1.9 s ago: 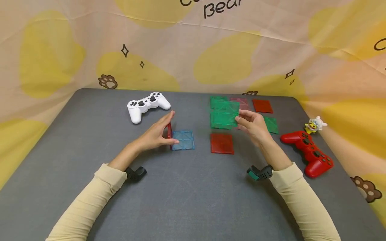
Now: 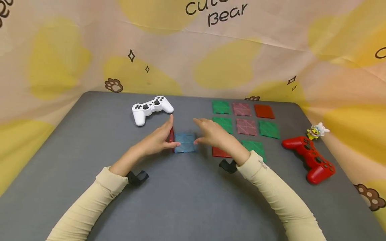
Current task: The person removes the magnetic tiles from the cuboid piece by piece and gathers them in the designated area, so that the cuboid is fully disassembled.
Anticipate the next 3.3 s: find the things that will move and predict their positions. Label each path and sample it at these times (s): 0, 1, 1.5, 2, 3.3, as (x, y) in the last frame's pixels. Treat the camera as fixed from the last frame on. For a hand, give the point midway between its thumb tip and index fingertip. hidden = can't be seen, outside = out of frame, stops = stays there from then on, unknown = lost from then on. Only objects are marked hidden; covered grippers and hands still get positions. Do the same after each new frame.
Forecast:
red square magnetic tile: (172, 137) (166, 143) (171, 131) (193, 143) (202, 156)
blue square magnetic tile: (185, 143) (186, 142) (219, 126) (277, 138) (285, 163)
left hand: (173, 128) (161, 129) (162, 123) (183, 138) (192, 152)
right hand: (193, 131) (183, 140) (223, 117) (286, 134) (299, 166)

